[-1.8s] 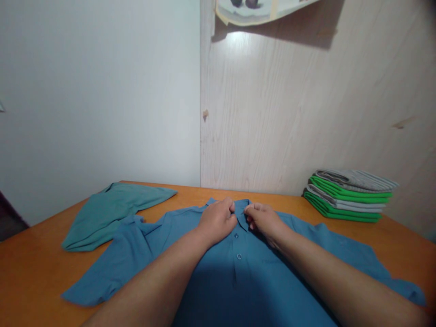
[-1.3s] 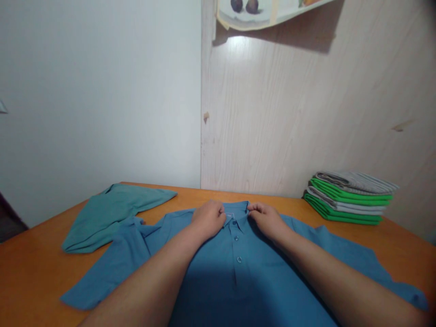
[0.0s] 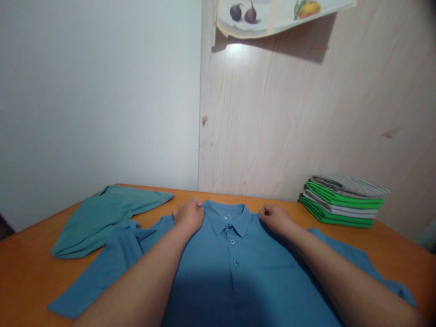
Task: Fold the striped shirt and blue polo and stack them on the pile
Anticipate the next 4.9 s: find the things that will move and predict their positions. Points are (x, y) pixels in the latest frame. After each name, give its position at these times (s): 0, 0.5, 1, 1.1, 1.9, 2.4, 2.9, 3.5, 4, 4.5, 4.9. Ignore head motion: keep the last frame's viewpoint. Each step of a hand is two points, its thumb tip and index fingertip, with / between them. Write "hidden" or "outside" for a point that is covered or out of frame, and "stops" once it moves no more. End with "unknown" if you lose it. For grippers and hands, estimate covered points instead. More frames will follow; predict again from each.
left hand: (200, 209)/(201, 209) (212, 208)/(212, 209) (222, 217)/(213, 208) (222, 216)/(212, 207) (228, 222)/(225, 218) (218, 204)/(219, 210) (221, 221)/(226, 219) (196, 214)/(194, 215) (192, 208)/(192, 211) (223, 210)/(221, 216) (236, 223)/(231, 225)
right hand: (264, 218)/(263, 218) (249, 213)/(247, 214) (242, 219)/(248, 207) (242, 219)/(248, 207) (242, 218)/(240, 212) (234, 231)/(228, 229) (233, 234)/(226, 228) (231, 238)/(225, 232) (231, 237)/(225, 232) (231, 237)/(225, 232) (243, 215)/(236, 215)

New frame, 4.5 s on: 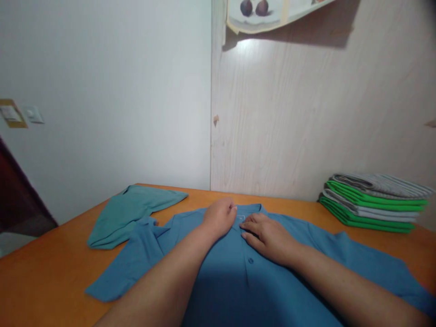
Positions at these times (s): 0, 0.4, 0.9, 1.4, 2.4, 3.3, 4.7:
blue polo shirt: (249, 285) (250, 286) (249, 282) (251, 287) (251, 286) (250, 275) outside
left hand: (237, 209)/(234, 215) (250, 222)/(244, 224) (249, 229)/(245, 224) (248, 227)/(244, 223) (261, 205)/(256, 202) (258, 206)/(261, 204) (178, 245)/(179, 233)
right hand: (245, 236)/(238, 231) (257, 215)/(250, 214) (260, 208)/(257, 205) (287, 221)/(282, 220) (302, 231)/(295, 223) (325, 226)/(323, 228) (294, 286)/(297, 257)

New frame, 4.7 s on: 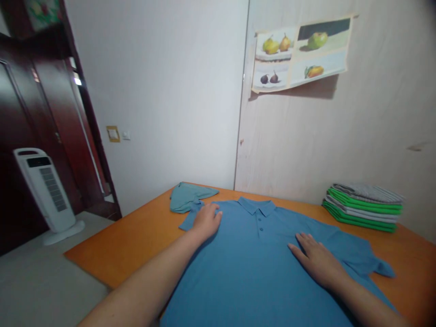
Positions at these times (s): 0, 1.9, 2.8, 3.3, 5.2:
left hand: (220, 213)/(219, 210) (215, 214)/(210, 219) (195, 230)/(196, 227) (193, 234)/(192, 233) unknown
right hand: (290, 249)/(297, 237) (290, 248)/(295, 237) (290, 248)/(296, 237) (290, 248)/(296, 237) (354, 236)/(366, 246)

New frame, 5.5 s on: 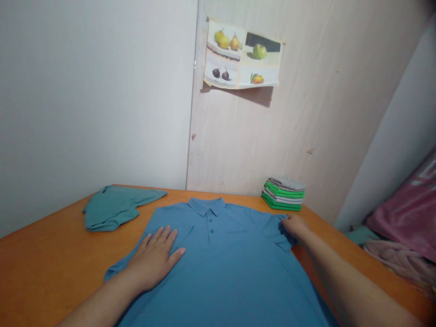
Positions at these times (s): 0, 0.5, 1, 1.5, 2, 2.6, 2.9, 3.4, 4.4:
blue polo shirt: (213, 265) (212, 271) (213, 271) (212, 266) (216, 258) (216, 283) (216, 293) (216, 306) (226, 321)
right hand: (282, 220)/(284, 224) (253, 199)/(256, 204) (256, 227)/(257, 222) (247, 237)/(253, 226) (249, 229)/(256, 221) (264, 275)/(266, 253) (270, 275)/(272, 254) (289, 298)/(287, 270) outside

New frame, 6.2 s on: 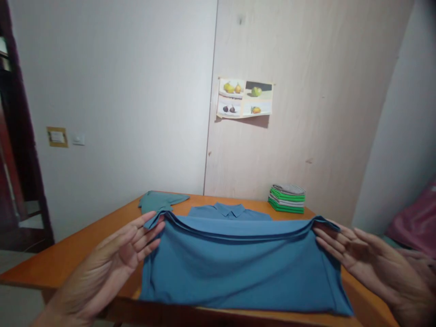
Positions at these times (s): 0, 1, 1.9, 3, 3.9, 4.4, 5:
blue polo shirt: (240, 254) (231, 231) (234, 230) (229, 234) stops
left hand: (139, 227)/(151, 215) (188, 196)/(190, 195) (208, 199)/(207, 201) (233, 213)/(229, 209) (230, 214)/(222, 207) (230, 214)/(221, 207) (199, 206)/(199, 206)

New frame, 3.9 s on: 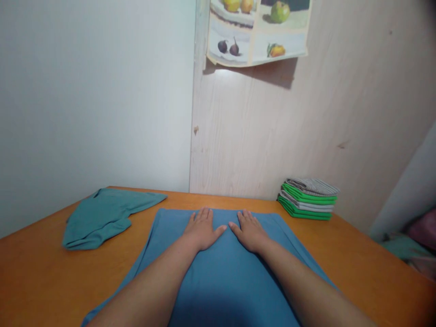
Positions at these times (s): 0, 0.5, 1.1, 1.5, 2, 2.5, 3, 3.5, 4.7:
blue polo shirt: (222, 263) (224, 264) (226, 271) (226, 278) (225, 278) (222, 274) (224, 266) stops
left hand: (227, 228)/(215, 213) (226, 228)/(214, 212) (173, 222)/(174, 220) (119, 299)/(94, 326) outside outside (177, 261)/(177, 253) (219, 227)/(217, 219) (223, 229)/(212, 214)

